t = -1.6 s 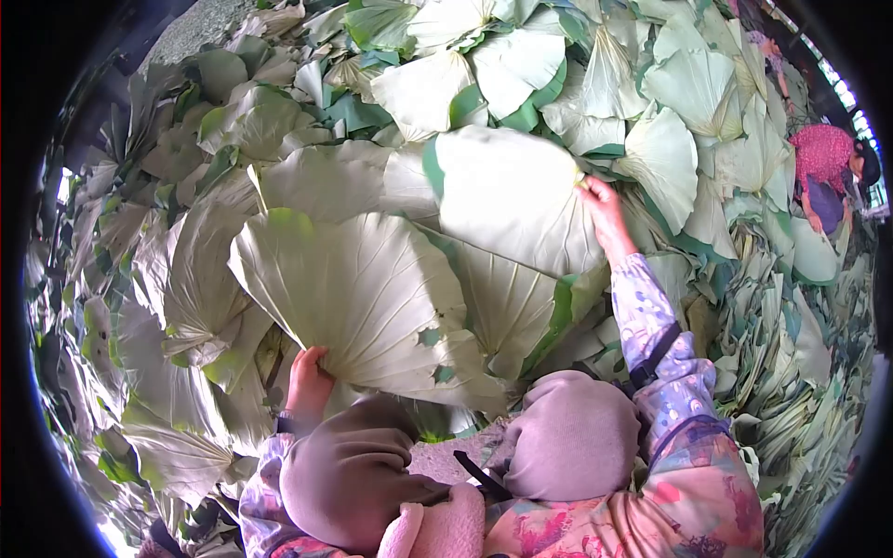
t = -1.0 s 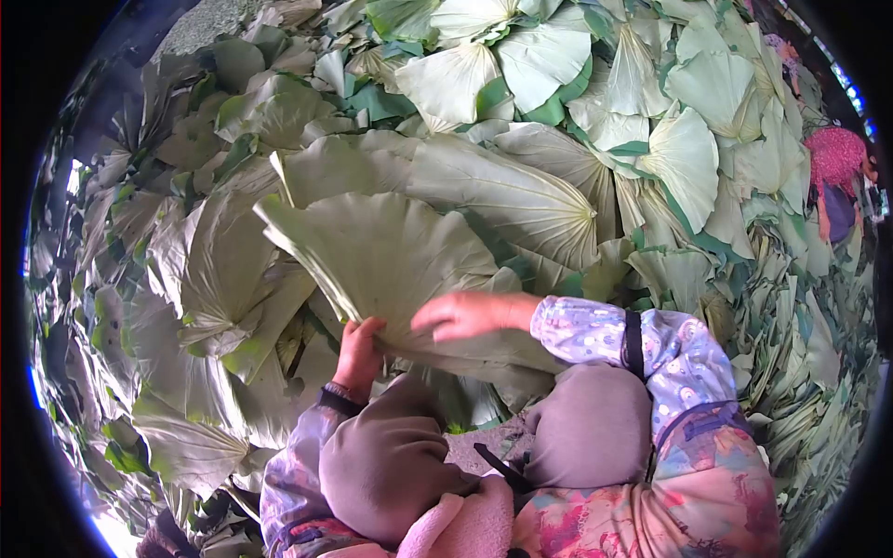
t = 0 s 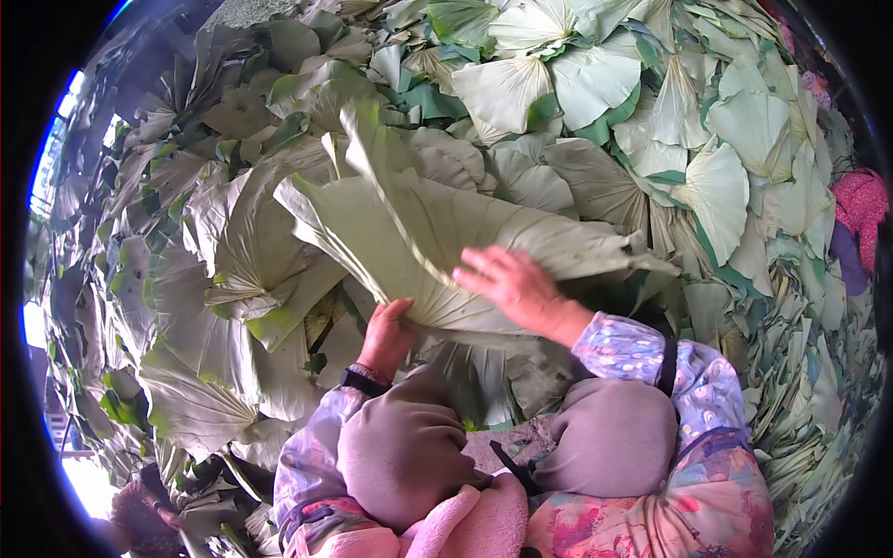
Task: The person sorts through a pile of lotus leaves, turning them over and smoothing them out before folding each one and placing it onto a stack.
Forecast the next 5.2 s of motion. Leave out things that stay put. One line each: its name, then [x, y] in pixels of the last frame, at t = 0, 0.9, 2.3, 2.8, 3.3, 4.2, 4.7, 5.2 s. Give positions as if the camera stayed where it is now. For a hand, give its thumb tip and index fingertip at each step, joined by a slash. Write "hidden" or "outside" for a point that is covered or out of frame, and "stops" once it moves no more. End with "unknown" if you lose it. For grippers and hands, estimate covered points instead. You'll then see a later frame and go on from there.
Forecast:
stack of folded lotus leaves: [384, 258] [251, 231] [433, 237] [289, 212] [352, 231] [428, 281] [433, 287] [422, 286]
folded lotus leaf with holes: [553, 275] [520, 261] [462, 226] hidden hidden hidden hidden hidden
ragged green-edged lotus leaf: hidden hidden hidden [522, 267] [613, 206] [396, 138] stops
left hand: [407, 300]/[418, 294] [252, 304]/[257, 295] [408, 275]/[414, 272] [241, 291]/[247, 286] [297, 289]/[299, 274] [360, 334]/[364, 316] [363, 337]/[366, 323] [360, 336]/[360, 330]
right hand: [495, 284]/[467, 270] [574, 292]/[571, 262] [454, 311]/[437, 286] [553, 308]/[547, 280] [665, 229]/[656, 223] [620, 188]/[636, 159] [627, 280]/[624, 275] [685, 241]/[697, 227]

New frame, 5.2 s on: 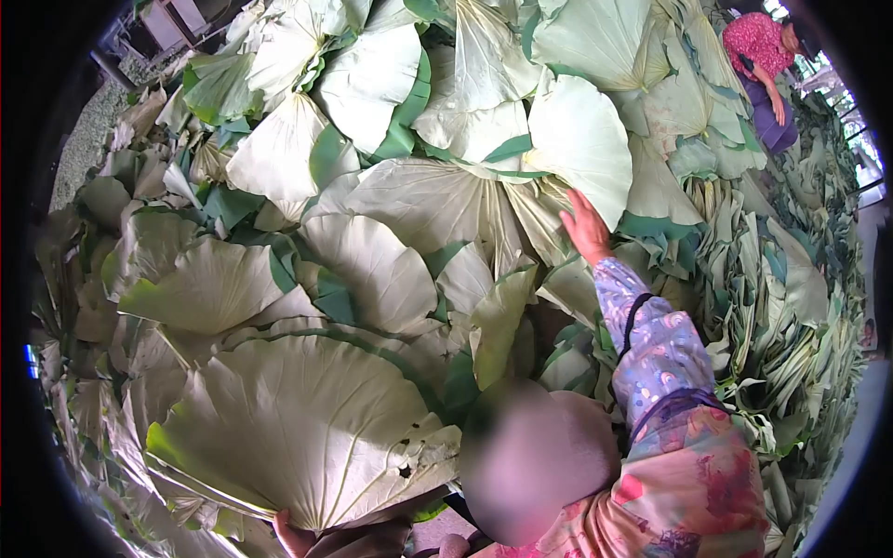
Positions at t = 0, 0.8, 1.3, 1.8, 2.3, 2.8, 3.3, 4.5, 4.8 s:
stack of folded lotus leaves: [307, 425] [312, 406] [307, 425] [251, 502] outside [211, 529] [218, 527] [234, 545] [234, 517]
large pale lotus leaf: [582, 144] [582, 144] [566, 148] [557, 353] [419, 441] [421, 389] [405, 374] outside hidden
lotus leaf with dark green flap: hidden hidden hidden hidden hidden hidden hidden [385, 521] [400, 394]
left hand: [286, 509]/[286, 495] [280, 477]/[303, 480] [281, 505]/[279, 487] [245, 551]/[237, 535] unknown
right hand: [563, 215]/[572, 190] [582, 214]/[593, 195] [563, 220]/[561, 208] [759, 333]/[742, 269] [524, 385]/[518, 362] [484, 335]/[502, 312] [461, 342]/[493, 310] outside [441, 364]/[459, 333]

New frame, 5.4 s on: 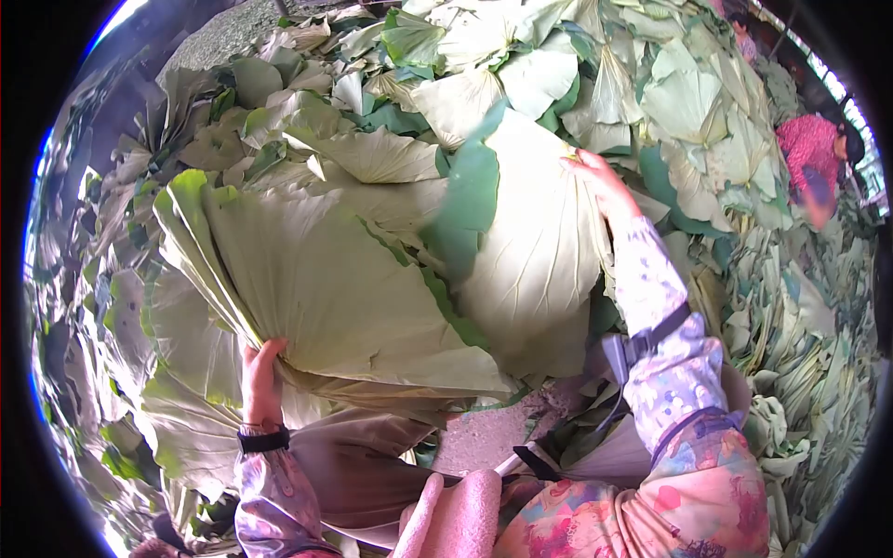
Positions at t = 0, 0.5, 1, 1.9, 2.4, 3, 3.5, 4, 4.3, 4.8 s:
stack of folded lotus leaves: [321, 286] [317, 308] [299, 322] [348, 289] [361, 282] [313, 291] [340, 295] [362, 291] [355, 290] [316, 289]
lotus leaf with dark green flap: [523, 237] [549, 192] [257, 256] [376, 272] hidden hidden hidden hidden hidden hidden
fan-shaped lotus leaf: hidden [525, 272] [525, 272] [525, 272] [518, 260] [323, 268] hidden hidden hidden hidden
fan-shaped lotus leaf: hidden hidden hidden hidden hidden [524, 263] [524, 263] [520, 257] [518, 261] [332, 166]
left hand: [279, 341]/[277, 327] [277, 349]/[280, 340] [281, 347]/[290, 340] [304, 346]/[303, 339] [307, 335]/[302, 336] [299, 341]/[311, 338] [303, 347]/[304, 342] [305, 332]/[300, 328] [300, 338]/[298, 333] [302, 346]/[307, 339]
right hand: [561, 170]/[557, 163] [558, 142]/[558, 125] [325, 301]/[316, 281] [439, 301]/[433, 275] [569, 252]/[576, 247] [356, 344]/[341, 336] [453, 360]/[438, 350] [559, 269]/[577, 252] [553, 256]/[561, 253] [395, 292]/[377, 273]

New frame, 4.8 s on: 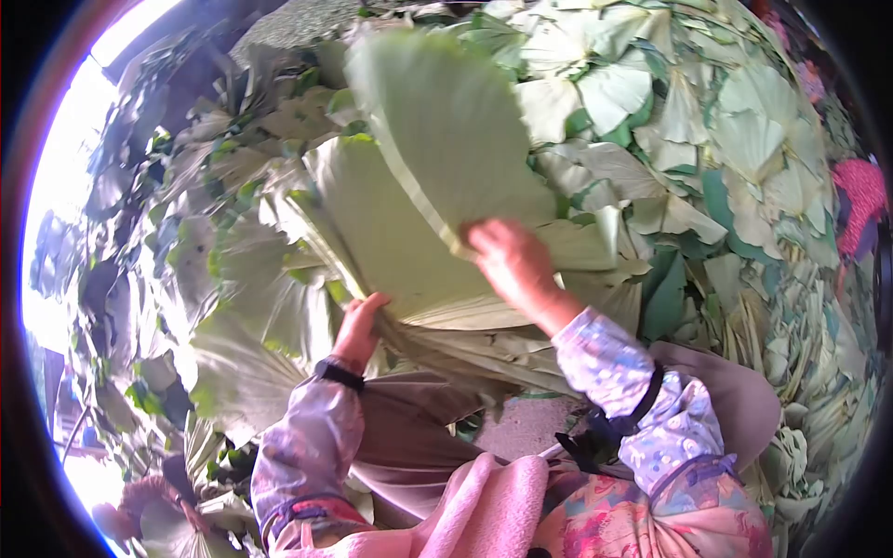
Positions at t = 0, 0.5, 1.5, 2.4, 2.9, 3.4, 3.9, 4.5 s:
stack of folded lotus leaves: [405, 251] [392, 235] [395, 259] [354, 257] [392, 271] [399, 250] [411, 242] [455, 267]
fan-shaped lotus leaf: [446, 139] [358, 245] outside [258, 247] stops
pale veined lotus leaf: hidden [592, 258] [592, 258] [592, 258] [518, 170] [539, 100] [435, 208] hidden
left hand: [382, 301]/[387, 296] [361, 292]/[378, 281] [350, 293]/[372, 275] [359, 298]/[370, 285] [360, 297]/[370, 292] [376, 285]/[382, 270] [393, 280]/[404, 276] [419, 306]/[423, 307]
right hand: [488, 256]/[475, 237] [424, 298]/[411, 281] [339, 123]/[309, 69] [373, 316]/[373, 277] [591, 147]/[573, 146] [647, 109]/[628, 96] [446, 312]/[425, 282] [514, 297]/[512, 285]

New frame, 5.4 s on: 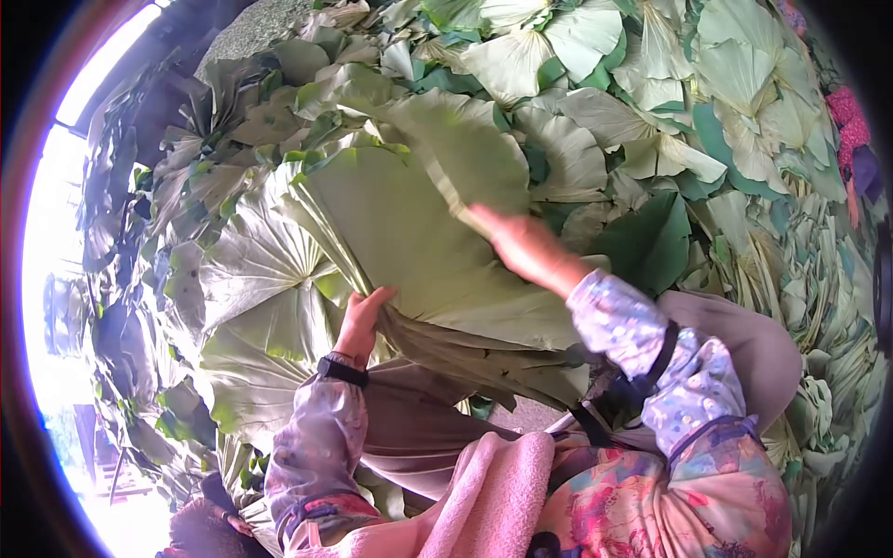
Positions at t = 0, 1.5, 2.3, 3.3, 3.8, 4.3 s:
stack of folded lotus leaves: [419, 251] [403, 278] [408, 288] [308, 278] [242, 342] [200, 419]
dark green lotus leaf: [645, 244] [645, 244] [645, 244] [502, 320] hidden hidden
small green-rimmed lotus leaf: hidden [560, 151] [560, 151] [572, 95] [571, 178] [571, 178]
left hand: [388, 289]/[392, 293] [399, 285]/[392, 278] [409, 271]/[402, 265] [238, 383]/[245, 369] [247, 463]/[211, 454] outside
right hand: [500, 237]/[480, 218] [585, 176]/[594, 165] [639, 177]/[640, 182] [553, 192]/[553, 185] [565, 277]/[560, 264] [548, 270]/[540, 258]

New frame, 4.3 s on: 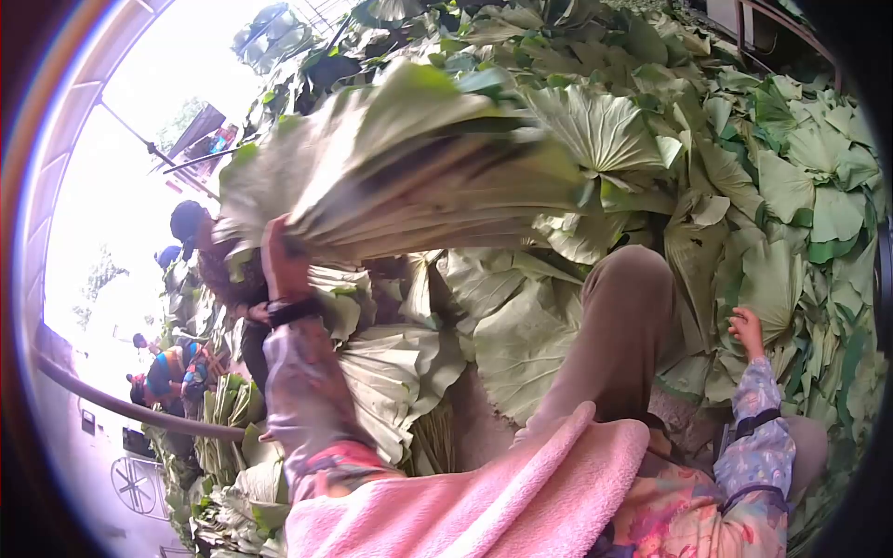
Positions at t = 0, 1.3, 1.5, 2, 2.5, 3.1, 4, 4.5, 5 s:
stack of folded lotus leaves: [391, 167] [589, 136] stops
small green-rimmed lotus leaf: [770, 290] [770, 290] [764, 290] [773, 217] [700, 212] [743, 215] [704, 210] [633, 84] [716, 172]
small folded lotus leaf: hidden hidden hidden [784, 264] [743, 287] [766, 212] [731, 202] [735, 155] hidden
broad folded lotus leaf: hidden hidden hidden hidden hidden [787, 282] [757, 296] [771, 276] [801, 184]
left hand: [303, 240]/[296, 215] [728, 236]/[729, 232] [734, 243]/[731, 242] [773, 234]/[764, 223] [697, 181]/[699, 181] [735, 220]/[743, 233] [702, 205]/[701, 202] [664, 112]/[659, 109] [728, 195]/[727, 194]
right hand: [733, 318]/[732, 308] [783, 340]/[784, 340] [785, 327]/[791, 335] [756, 252]/[764, 240] [763, 315]/[767, 316] [748, 243]/[748, 233] [767, 322]/[778, 317] [797, 301]/[798, 297] [792, 256]/[794, 241]

